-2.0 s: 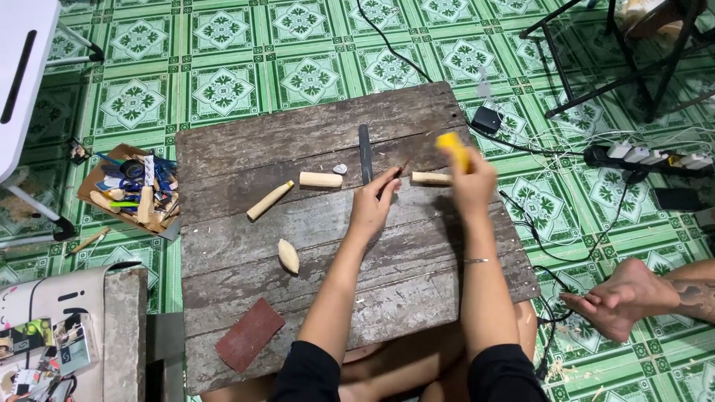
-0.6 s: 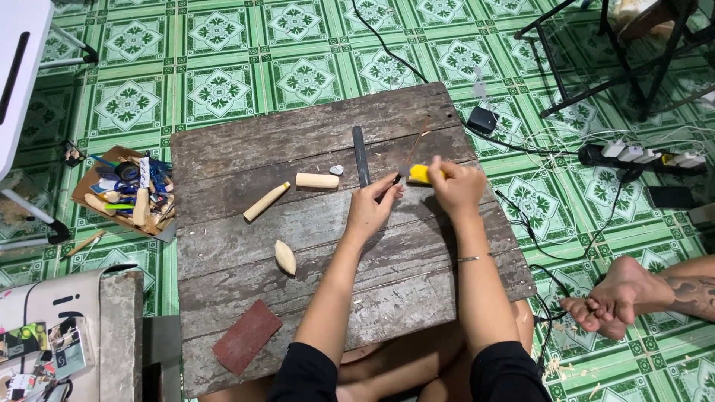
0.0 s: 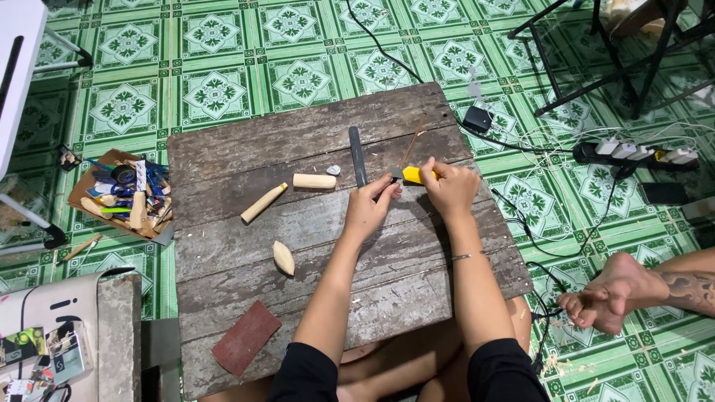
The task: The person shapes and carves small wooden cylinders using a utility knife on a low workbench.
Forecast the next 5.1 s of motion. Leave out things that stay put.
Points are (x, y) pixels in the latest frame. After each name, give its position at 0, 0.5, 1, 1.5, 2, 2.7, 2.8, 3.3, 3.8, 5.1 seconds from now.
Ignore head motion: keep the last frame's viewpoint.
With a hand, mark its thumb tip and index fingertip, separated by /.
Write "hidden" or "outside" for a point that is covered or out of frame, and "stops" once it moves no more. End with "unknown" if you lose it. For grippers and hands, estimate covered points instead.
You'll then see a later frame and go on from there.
yellow utility knife: (419, 175) (423, 173) (424, 172) (433, 173) (429, 175) (461, 158) (459, 159) (511, 141) (494, 146) (410, 175)
thin brown stick with dark end: (406, 159) (409, 156) (408, 157) (408, 163) (412, 160) (411, 173) (411, 165) (376, 160) (371, 159) (386, 176)
left hand: (395, 188)/(394, 176) (394, 188)/(397, 172) (395, 190)/(399, 174) (396, 193)/(400, 177) (397, 194)/(401, 179) (400, 197)/(404, 183) (398, 197)/(403, 184) (382, 193)/(372, 159) (375, 177)/(378, 159) (386, 187)/(390, 170)
right hand: (429, 160)/(433, 180) (437, 159)/(439, 179) (441, 157)/(441, 181) (440, 158)/(446, 183) (445, 158)/(449, 182) (478, 148)/(469, 177) (479, 149)/(467, 180) (505, 141)/(512, 128) (485, 146)/(490, 135) (417, 160)/(423, 184)

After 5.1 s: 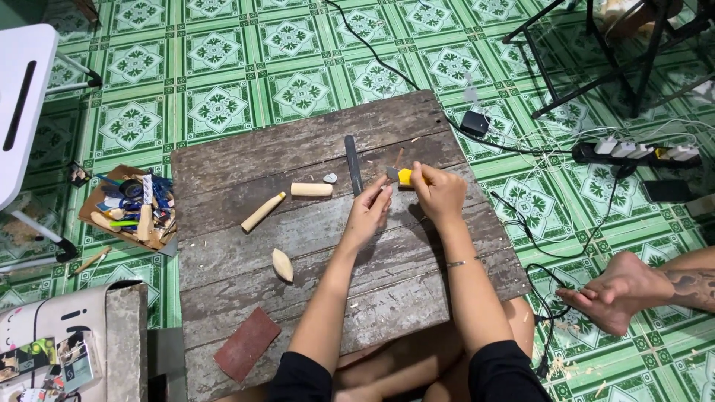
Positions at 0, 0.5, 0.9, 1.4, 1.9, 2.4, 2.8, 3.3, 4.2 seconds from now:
yellow utility knife: (410, 178) (414, 174) (474, 155) (411, 180) (412, 177) (415, 177) (415, 176) (409, 179) (401, 182)
thin brown stick with dark end: (387, 180) (395, 171) (405, 181) (390, 188) (389, 176) (391, 179) (392, 178) (388, 182) (379, 183)
left hand: (387, 190)/(391, 174) (391, 191)/(393, 172) (399, 198)/(405, 177) (391, 195)/(391, 173) (387, 190)/(390, 169) (389, 190)/(395, 169) (389, 188)/(394, 168) (391, 190)/(387, 172) (386, 182)/(381, 181)
right hand: (416, 163)/(423, 187) (430, 159)/(430, 186) (489, 149)/(471, 171) (422, 163)/(427, 189) (424, 162)/(428, 188) (432, 161)/(432, 189) (432, 159)/(432, 187) (422, 164)/(425, 188) (413, 166)/(417, 189)

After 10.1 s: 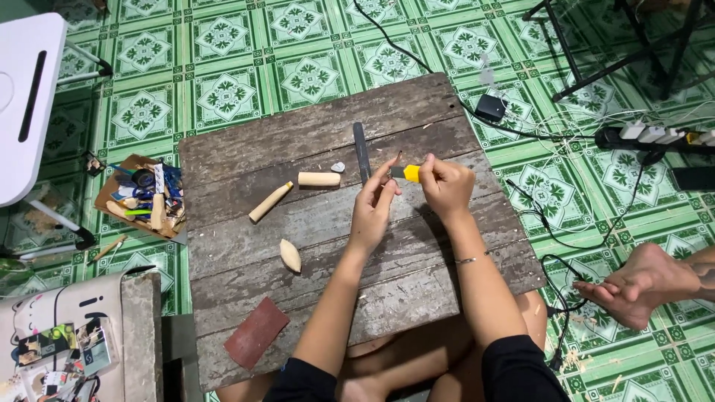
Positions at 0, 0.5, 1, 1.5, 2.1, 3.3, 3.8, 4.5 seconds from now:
yellow utility knife: (414, 174) (409, 176) (411, 176) (410, 176) (415, 176) (441, 160) (439, 154) (407, 174)
left hand: (392, 184)/(396, 160) (398, 180)/(394, 165) (398, 178)/(393, 172) (399, 177)/(395, 178) (398, 182)/(400, 173) (397, 181)/(401, 173) (392, 180)/(395, 172) (392, 180)/(394, 158)
right hand: (431, 154)/(434, 187) (428, 156)/(430, 189) (429, 160)/(427, 188) (429, 160)/(424, 185) (419, 154)/(417, 189) (409, 164)/(411, 160) (408, 162)/(412, 151) (413, 160)/(424, 187)

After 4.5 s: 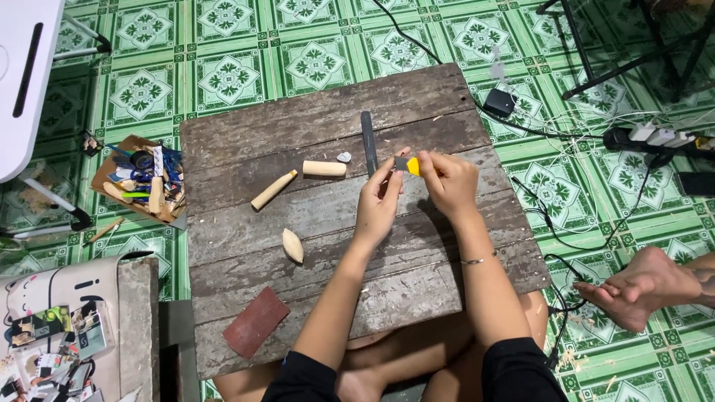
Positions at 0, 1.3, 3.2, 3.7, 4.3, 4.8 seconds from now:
yellow utility knife: (416, 166) (439, 155) (599, 319) (558, 332) (516, 335) (472, 208)
thin brown stick with dark end: (395, 164) (402, 161) (497, 313) (485, 343) (444, 360) (423, 225)
left hand: (400, 173)/(404, 150) (399, 170)/(407, 155) (262, 343)/(227, 339) unknown
right hand: (423, 152)/(432, 181) (453, 138)/(431, 171) (543, 304)/(550, 292) (514, 332)/(518, 322) (476, 344)/(482, 339) (426, 219)/(432, 211)

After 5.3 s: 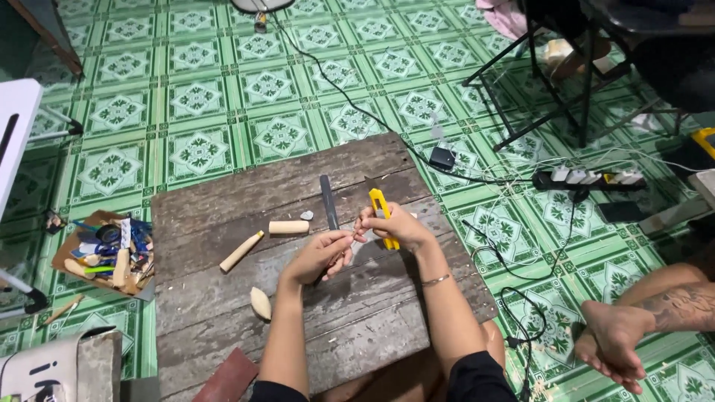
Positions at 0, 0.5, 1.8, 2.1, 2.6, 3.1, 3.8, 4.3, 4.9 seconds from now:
yellow utility knife: (383, 218) (394, 203) (376, 209) (379, 209) (384, 213) (393, 192) (405, 195) (382, 208) (390, 202)
thin brown stick with dark end: (350, 238) (358, 214) (352, 206) (354, 205) (361, 207) (368, 202) (372, 199) (364, 203) (364, 204)
left hand: (348, 238)/(361, 236) (349, 224)/(359, 216) (352, 205)/(361, 215) (355, 202)/(361, 217) (355, 204)/(367, 220) (361, 209)/(374, 223) (362, 209)/(369, 197) (371, 216)/(369, 191) (374, 208)/(371, 196)
right hand: (361, 224)/(361, 221) (366, 210)/(365, 195) (367, 198)/(379, 215) (372, 195)/(381, 214) (376, 197)/(389, 219) (391, 188)/(387, 206) (390, 190)/(379, 196) (382, 192)/(388, 213) (398, 186)/(399, 208)

